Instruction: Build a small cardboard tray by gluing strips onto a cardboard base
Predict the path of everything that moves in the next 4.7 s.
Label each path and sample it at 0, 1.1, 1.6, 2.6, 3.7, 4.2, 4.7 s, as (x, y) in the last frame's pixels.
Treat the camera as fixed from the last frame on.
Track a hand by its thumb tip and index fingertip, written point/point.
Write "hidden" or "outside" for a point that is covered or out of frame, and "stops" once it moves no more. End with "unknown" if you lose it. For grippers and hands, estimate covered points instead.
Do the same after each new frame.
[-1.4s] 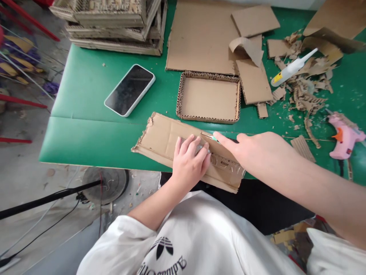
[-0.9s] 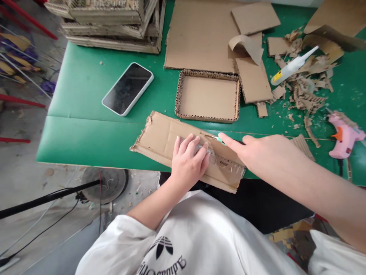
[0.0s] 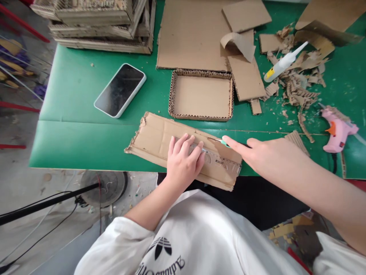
craft knife with green and black handle: (228, 144) (239, 150) (248, 154) (256, 158) (265, 166) (264, 157) (257, 157)
left hand: (202, 154)/(203, 144) (202, 153)/(203, 145) (201, 154)/(203, 144) (202, 154)/(202, 144) (202, 153)/(202, 144) (237, 174)/(239, 158) (244, 181)/(241, 157)
right hand: (260, 153)/(225, 136) (276, 158)/(239, 144) (289, 165)/(249, 149) (297, 168)/(258, 155) (279, 174)/(267, 161) (273, 165)/(272, 156) (273, 164)/(268, 156)

